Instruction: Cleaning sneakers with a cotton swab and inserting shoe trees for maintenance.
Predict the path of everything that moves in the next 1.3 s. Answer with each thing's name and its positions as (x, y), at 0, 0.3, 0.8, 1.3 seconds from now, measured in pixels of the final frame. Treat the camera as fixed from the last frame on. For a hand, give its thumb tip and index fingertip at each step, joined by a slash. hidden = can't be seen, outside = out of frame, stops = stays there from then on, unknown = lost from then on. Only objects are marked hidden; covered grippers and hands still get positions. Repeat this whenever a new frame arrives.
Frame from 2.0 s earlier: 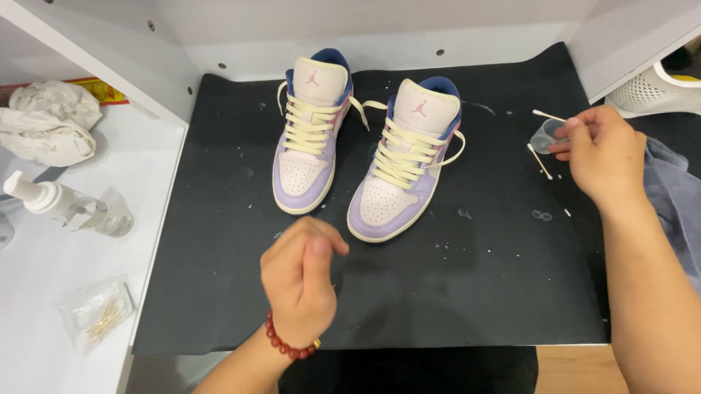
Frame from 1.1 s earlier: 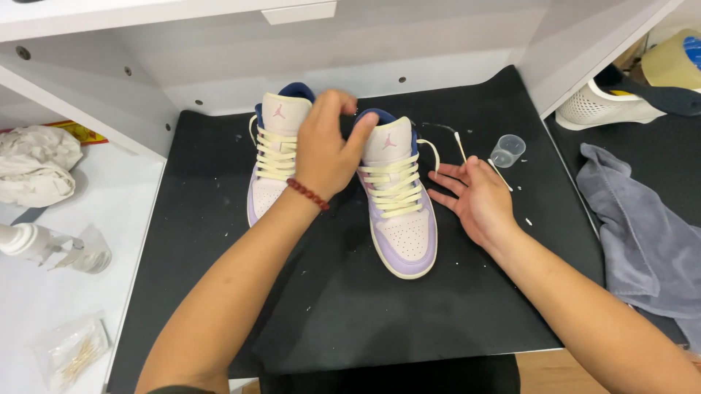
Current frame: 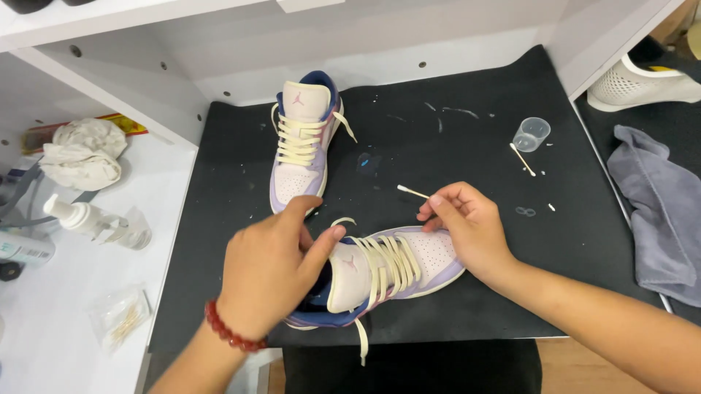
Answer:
lavender and white sneaker: (375, 271) (377, 279) (385, 285) (381, 291)
cotton swab: (416, 194) (422, 179) (405, 170) (513, 105)
left hand: (332, 227)/(308, 204) (394, 217)/(392, 222) (384, 232)/(385, 234) (297, 296)/(303, 275)
right hand: (435, 198)/(431, 202) (440, 185)/(436, 189) (423, 175)/(423, 176) (528, 108)/(528, 108)

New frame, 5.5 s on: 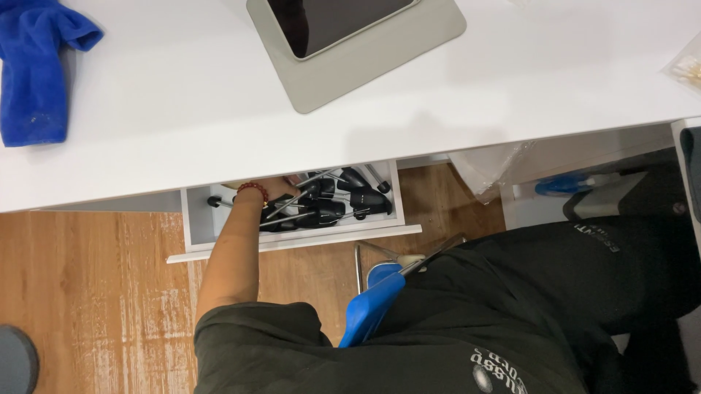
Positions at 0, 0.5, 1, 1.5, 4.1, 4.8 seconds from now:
black spring shoe tree: hidden (320, 187) (560, 300) (530, 308) outside outside
black spring shoe tree: hidden hidden hidden hidden (553, 187) outside
left hand: (299, 198)/(296, 186) (315, 192)/(318, 186) (509, 289)/(522, 283) (368, 163)/(368, 164) (539, 208)/(555, 210) outside

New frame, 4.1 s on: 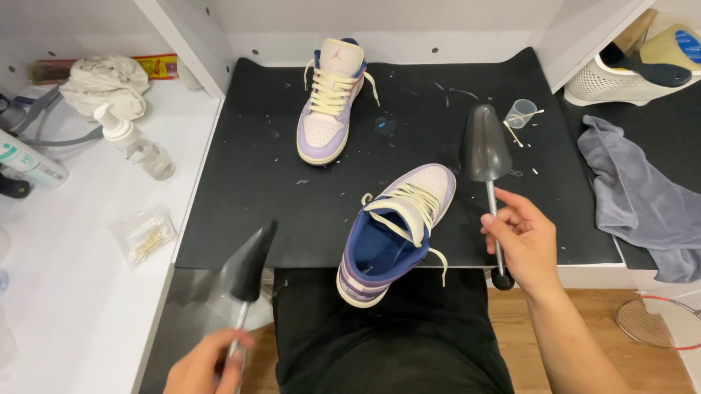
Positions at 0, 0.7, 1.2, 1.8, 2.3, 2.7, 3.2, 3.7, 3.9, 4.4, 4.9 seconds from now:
lavender and white sneaker: (394, 230) (394, 230) (402, 217) (396, 220) (400, 227) (401, 228) (399, 230) (403, 228) (404, 231) (402, 225) (400, 227)
black spring shoe tree: (491, 192) (508, 207) (506, 207) (511, 236) (443, 232) (415, 225) (411, 228) (412, 228) (420, 240) (422, 243) hidden
black spring shoe tree: (243, 306) (282, 184) (269, 188) stops
left hand: (234, 348)/(241, 334) (282, 209)/(280, 193) (398, 204)/(407, 172) (401, 205)/(390, 190) (354, 163)/(360, 154) (353, 171)/(358, 157) (352, 174)/(357, 159) (351, 172)/(357, 157) stops
right hand: (486, 219)/(491, 192) (503, 245)/(500, 236) (505, 239)/(499, 225) (549, 277)/(532, 233) (434, 236)/(426, 225) (456, 287)/(438, 257) (438, 273)/(414, 232) (436, 266)/(416, 243) (439, 266)/(405, 246) (438, 267)/(419, 245) (432, 260)/(416, 260)

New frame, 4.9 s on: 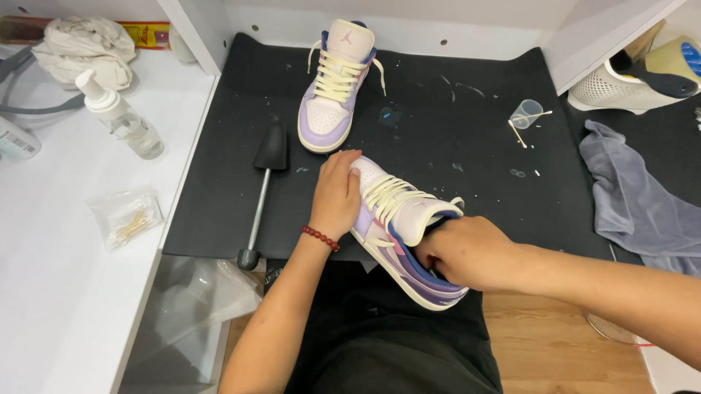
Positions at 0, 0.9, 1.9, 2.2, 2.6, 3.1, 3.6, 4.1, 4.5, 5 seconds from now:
lavender and white sneaker: (400, 230) (401, 228) (417, 235) (408, 236) (432, 225) (450, 207) (390, 180) (423, 196) (429, 214) (429, 214)
black spring shoe tree: hidden hidden hidden hidden hidden hidden (475, 229) (535, 196) (536, 201) (297, 297)
black spring shoe tree: (266, 186) (266, 186) (266, 186) (266, 186) (266, 186) (266, 186) (266, 186) (266, 186) (276, 202) (269, 298)
left hand: (355, 172)/(361, 155) (349, 170)/(351, 152) (370, 248)/(396, 215) (375, 240)/(384, 207) (383, 197)/(399, 177) (394, 168)/(427, 168) (331, 143)/(365, 133) (378, 157)/(372, 159) (292, 230)/(273, 212) (269, 338)/(279, 331)
right hand: (445, 277)/(427, 274) (438, 265)/(428, 252) (476, 280)/(457, 259) (458, 280)/(443, 259) (476, 263)/(469, 255) (490, 261)/(483, 249) (563, 289)/(547, 261) (592, 272)/(582, 248) (569, 278)/(565, 261) (322, 352)/(306, 333)

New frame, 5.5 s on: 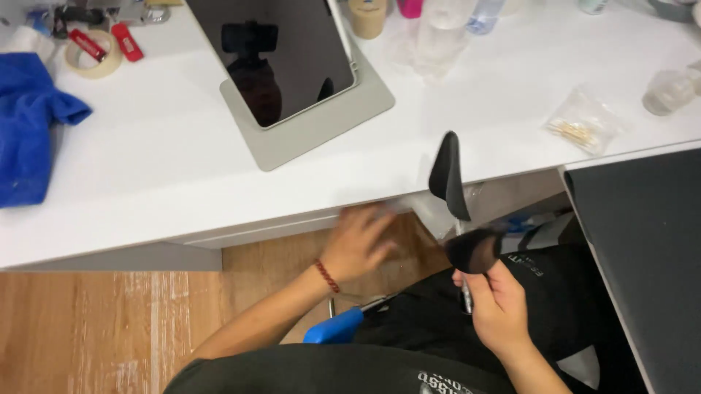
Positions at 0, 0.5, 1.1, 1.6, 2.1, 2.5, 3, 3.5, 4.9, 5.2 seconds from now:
white drawer: (290, 222) (277, 240) (264, 258) (261, 266) (261, 266) (261, 266) (261, 266) (263, 272) (265, 251) (265, 251)
black spring shoe tree: (469, 279) (473, 295) (453, 293) (437, 273) (393, 266) (386, 249) (306, 279) (313, 277) hidden hidden
black spring shoe tree: (458, 219) (451, 260) (418, 273) (439, 254) (426, 223) (423, 229) (324, 261) (321, 260) hidden hidden
left hand: (389, 248)/(393, 216) (340, 233)/(330, 221) (355, 267)/(350, 245) (425, 288)/(437, 253) (414, 277)/(413, 267) (389, 254)/(391, 238) (315, 278)/(317, 273) (317, 285)/(316, 280) (294, 256)/(298, 253) (287, 241)/(291, 242)
right hand: (469, 272)/(460, 269) (471, 301)/(465, 301) (448, 300)/(438, 288) (425, 284)/(419, 277) (425, 295)/(419, 274) (476, 272)/(466, 265) stops

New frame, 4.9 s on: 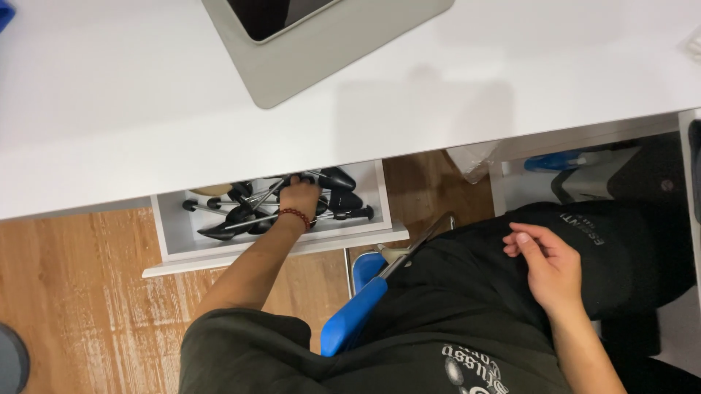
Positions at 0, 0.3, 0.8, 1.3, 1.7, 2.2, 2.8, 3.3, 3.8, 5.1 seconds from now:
black adjustable shoe tree: (326, 216) (326, 216) (328, 212) (316, 208) (431, 227) (469, 229) (573, 257) (554, 260) (549, 262) (538, 262)
left hand: (309, 198)/(313, 194) (302, 181)/(306, 182) (319, 224)/(327, 213) (341, 193)/(337, 208) (450, 227)/(437, 242) (453, 235)/(446, 245) (352, 197)/(360, 200) (267, 212)/(272, 197) (266, 205)/(269, 201) (240, 205)/(235, 191)
right hand: (520, 236)/(512, 225) (522, 235)/(514, 225) (522, 233)/(514, 223) (519, 233)/(510, 222) (467, 221)/(455, 194) (528, 201)/(520, 192) (675, 274)/(671, 259) (610, 282)/(622, 275) (596, 273)/(606, 267) (587, 269)/(593, 261)

